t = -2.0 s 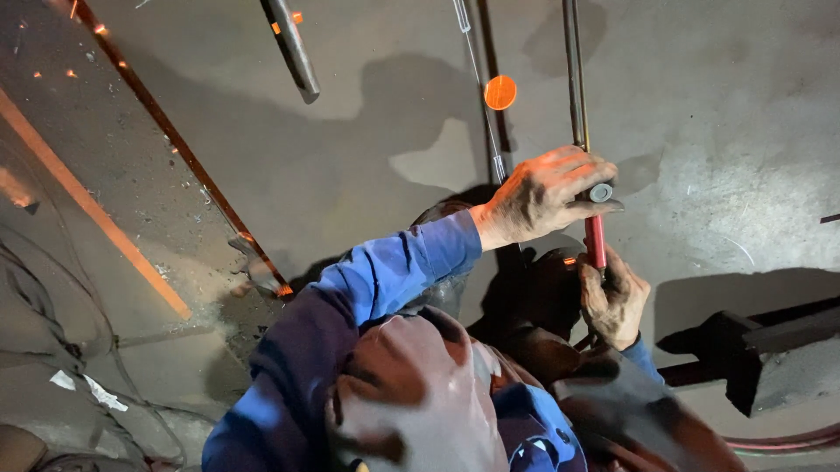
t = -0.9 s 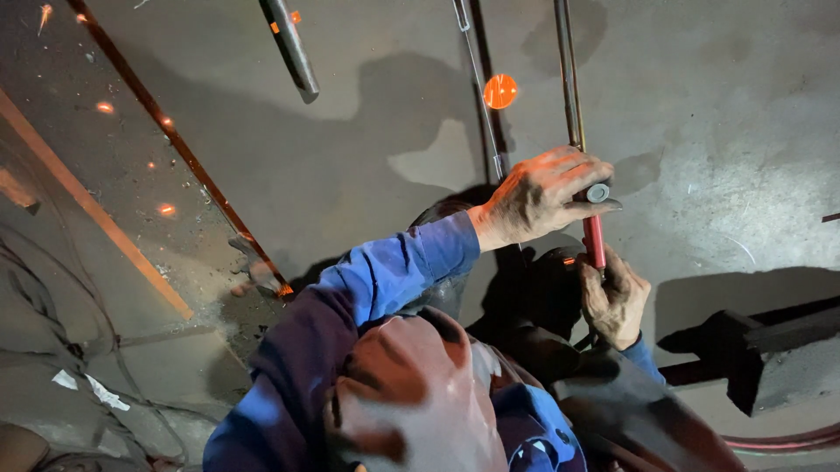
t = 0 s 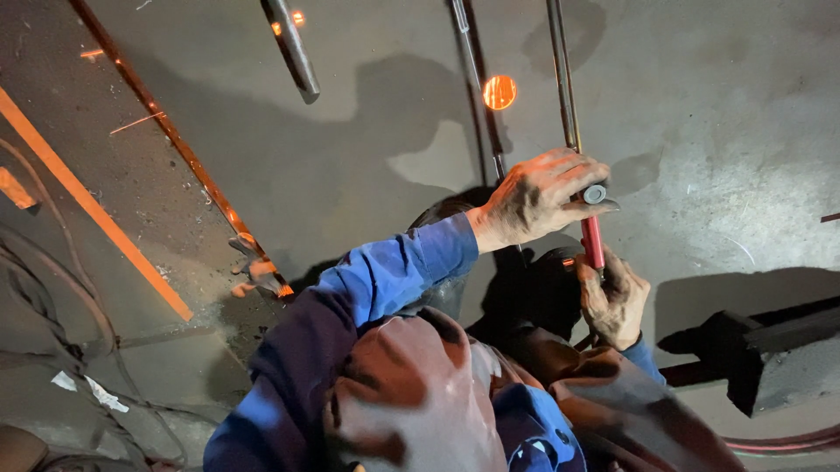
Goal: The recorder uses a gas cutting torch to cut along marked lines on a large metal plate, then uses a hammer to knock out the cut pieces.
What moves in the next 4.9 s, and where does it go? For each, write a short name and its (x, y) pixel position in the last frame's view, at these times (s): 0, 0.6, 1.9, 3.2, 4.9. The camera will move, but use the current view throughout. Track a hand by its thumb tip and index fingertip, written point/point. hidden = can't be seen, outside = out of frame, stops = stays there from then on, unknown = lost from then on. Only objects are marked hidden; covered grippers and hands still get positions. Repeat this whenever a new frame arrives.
gas cutting torch with red handle: (588, 210) (586, 209) (606, 202) (694, 208) (686, 211)
hammer with metal handle: (291, 47) (291, 47) (291, 47) outside (308, 26)
left hand: (605, 210)/(602, 174) (605, 210)/(601, 171) (569, 197)/(587, 157) (385, 70)/(367, 93) (327, 106)/(324, 115)
right hand: (585, 264)/(596, 240) (584, 263)/(594, 242) (593, 265)/(599, 244) (645, 272)/(644, 258) (702, 188)/(703, 171)

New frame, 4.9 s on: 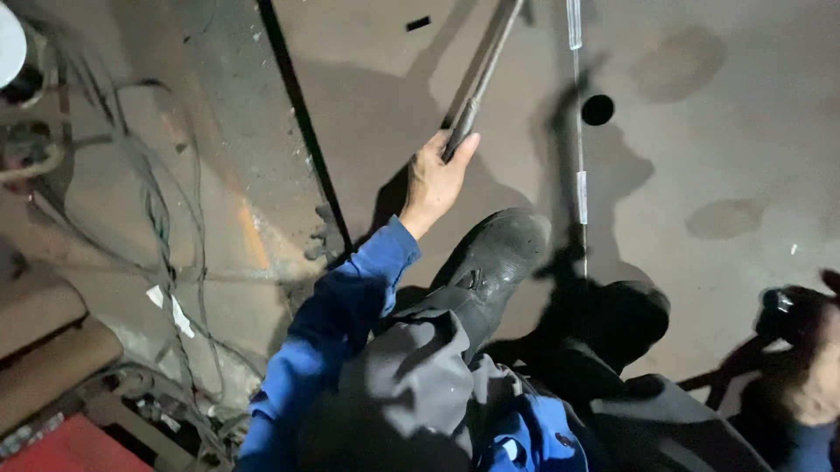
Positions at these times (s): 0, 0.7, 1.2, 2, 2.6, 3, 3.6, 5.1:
gas cutting torch with red handle: (787, 321) (800, 329) (817, 375) (697, 270) (677, 282) (679, 279) stops
hammer with metal handle: (486, 76) (382, 59) (524, 34) stops
left hand: (471, 138)/(461, 144) (386, 116)/(373, 111) (606, 265)/(625, 215) (713, 301)/(747, 237) (705, 283)/(721, 252) (705, 278)/(720, 245) stops
right hand: (811, 303)/(815, 287) (719, 402)/(719, 389) (734, 450)/(740, 442) (658, 345)/(674, 322) (654, 341)/(670, 314) (657, 337)/(673, 310) (655, 336)/(677, 310) (661, 332)/(683, 306)

